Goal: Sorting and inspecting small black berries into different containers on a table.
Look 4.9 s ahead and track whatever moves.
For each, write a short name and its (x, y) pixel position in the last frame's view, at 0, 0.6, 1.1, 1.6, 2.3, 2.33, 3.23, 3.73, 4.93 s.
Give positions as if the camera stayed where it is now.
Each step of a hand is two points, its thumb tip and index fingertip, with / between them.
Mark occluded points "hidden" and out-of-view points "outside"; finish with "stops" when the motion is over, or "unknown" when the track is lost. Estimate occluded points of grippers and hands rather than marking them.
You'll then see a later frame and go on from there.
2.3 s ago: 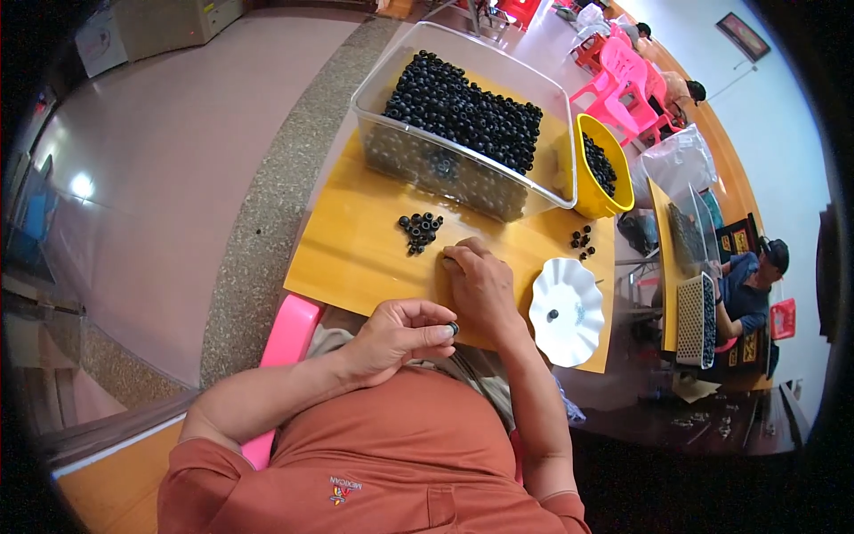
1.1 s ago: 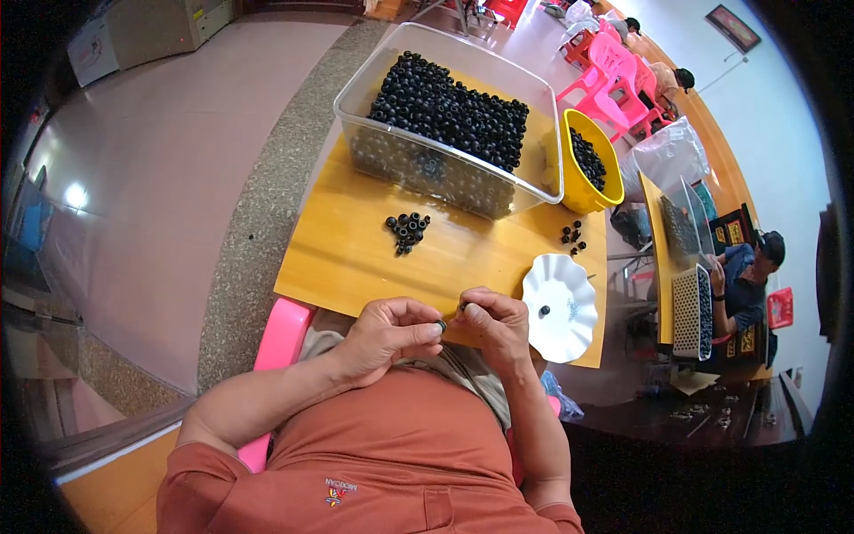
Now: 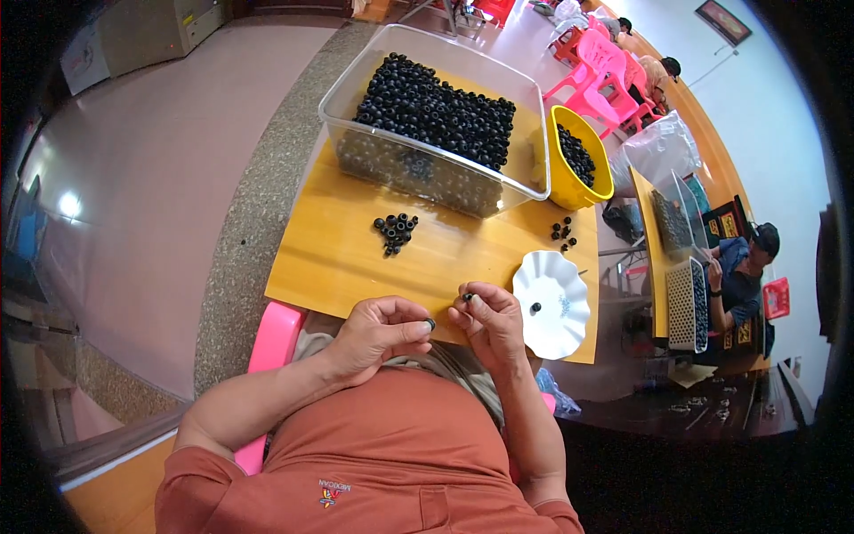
small black insert piece: (467, 296) (472, 295) (474, 298) (472, 300) (464, 305) (464, 305) (454, 313) (438, 321) (444, 315)
right hand: (476, 301)/(469, 288) (481, 299)/(472, 286) (485, 298)/(474, 295) (481, 294)/(472, 293) (473, 301)/(465, 295) (473, 301)/(466, 295) (461, 319)/(460, 308) (442, 327)/(441, 320) (448, 319)/(447, 311)

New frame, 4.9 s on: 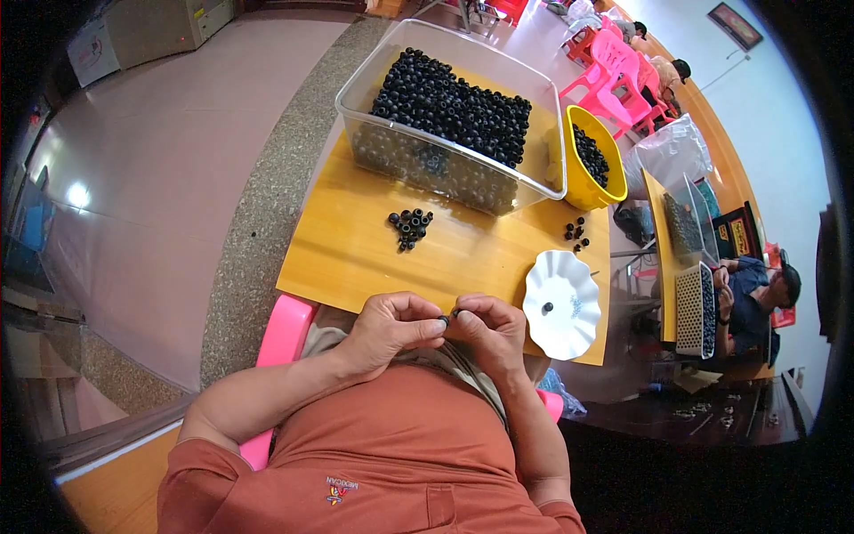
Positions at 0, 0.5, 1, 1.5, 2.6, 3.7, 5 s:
small black insert piece: (456, 312) (464, 307) (468, 309) (464, 313) (453, 332) (454, 330) (453, 320)
right hand: (460, 317)/(459, 308) (470, 311)/(468, 305) (476, 311)/(468, 299) (472, 314)/(471, 305) (457, 336)/(455, 328) (457, 336)/(453, 327) (449, 334)/(453, 313)

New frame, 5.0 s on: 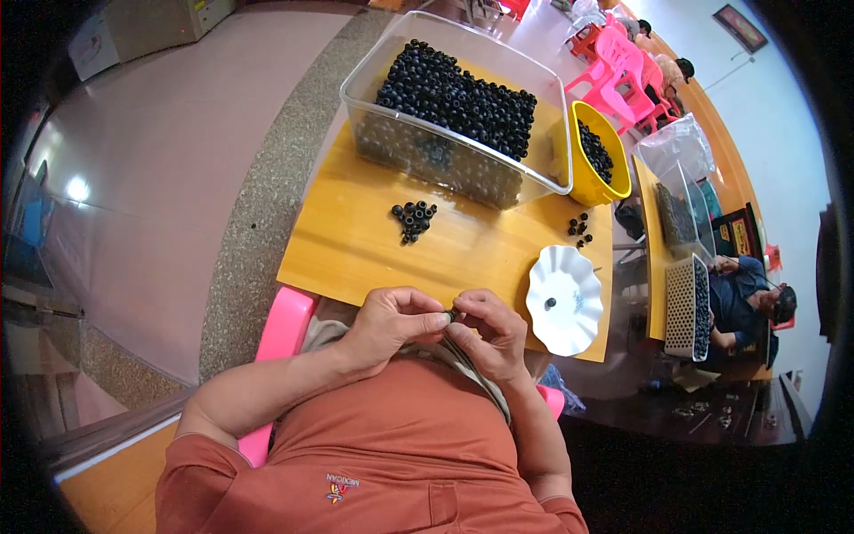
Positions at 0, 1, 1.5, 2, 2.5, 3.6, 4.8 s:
small black bead: (448, 315) (447, 311) (451, 307) (454, 310) hidden (551, 286) hidden
right hand: (452, 328)/(456, 307) (446, 321)/(455, 305) (445, 320)/(459, 300) (452, 321)/(460, 306) (447, 326)/(457, 309) (540, 291)/(563, 278) (611, 229)/(611, 223)

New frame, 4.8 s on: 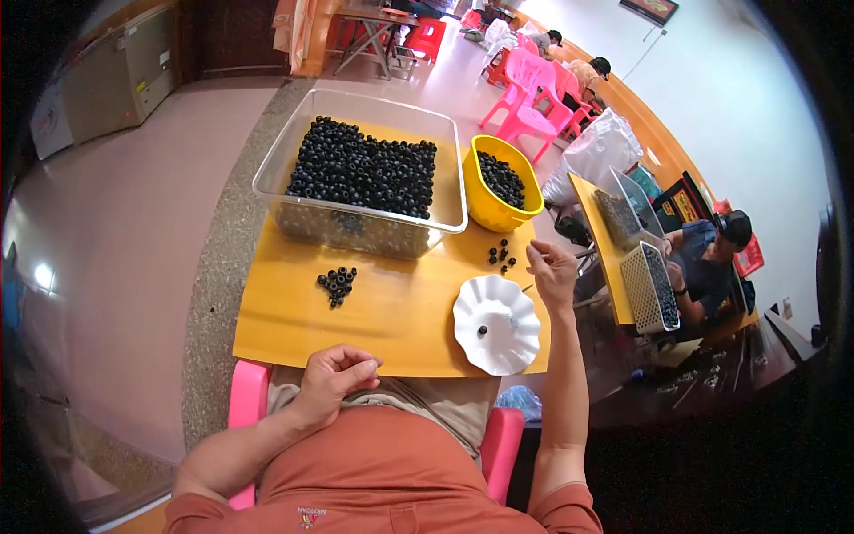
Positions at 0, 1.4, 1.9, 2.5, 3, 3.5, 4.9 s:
small black bead: (482, 330) (482, 331) (488, 328) (481, 337) (462, 358) (461, 359) hidden
left hand: (368, 363)/(372, 360) (368, 364)/(371, 360) (375, 370)/(378, 366) (430, 358)/(431, 353) (454, 357)/(457, 356) (454, 357)/(455, 365) (439, 371)/(440, 374)
right hand: (530, 247)/(530, 242) (487, 337)/(489, 326) (492, 334)/(491, 319) (480, 348)/(484, 332) (457, 370)/(462, 354) (457, 370)/(459, 358) (439, 378)/(445, 363)

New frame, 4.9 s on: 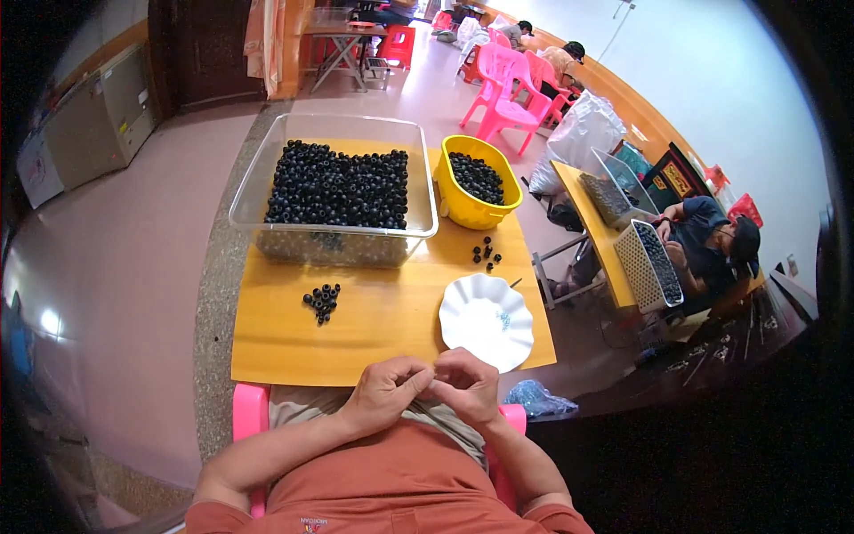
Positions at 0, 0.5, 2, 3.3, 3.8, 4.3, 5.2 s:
left hand: (427, 375)/(431, 378) (415, 377)/(423, 377) (456, 374)/(457, 365) (453, 369)/(450, 364) (454, 376)/(456, 371) (457, 373)/(458, 362) (450, 369)/(455, 357)
right hand: (430, 382)/(434, 367) (424, 386)/(427, 372) (450, 378)/(454, 371) (453, 371)/(450, 371) (462, 371)/(458, 384) (465, 361)/(456, 380) (459, 362)/(448, 361)

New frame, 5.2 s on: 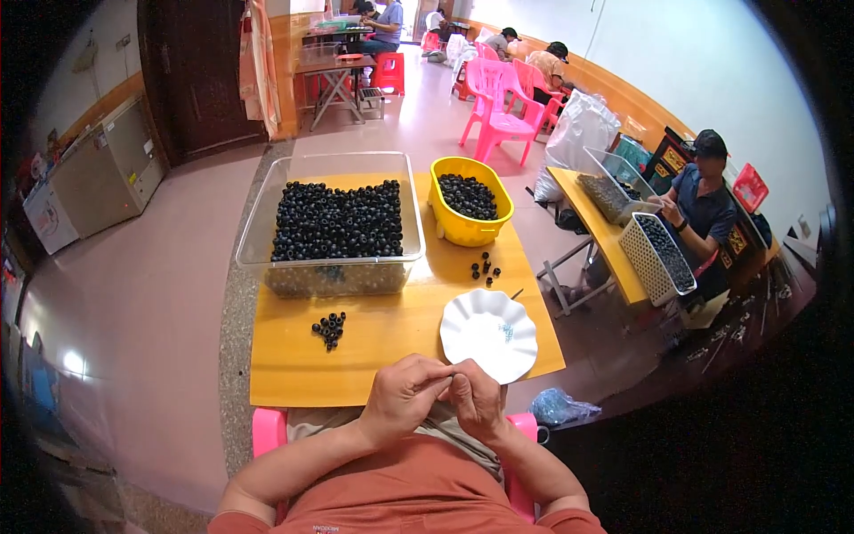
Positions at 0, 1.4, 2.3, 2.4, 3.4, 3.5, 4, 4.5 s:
left hand: (449, 382)/(452, 371) (446, 393)/(449, 384) (436, 383)/(439, 372) (434, 383)/(438, 372) (418, 366)/(423, 362) stops
right hand: (457, 375)/(448, 375) (462, 376)/(457, 397) (452, 373)/(443, 383) (450, 374)/(444, 380) (479, 344)/(477, 335) stops

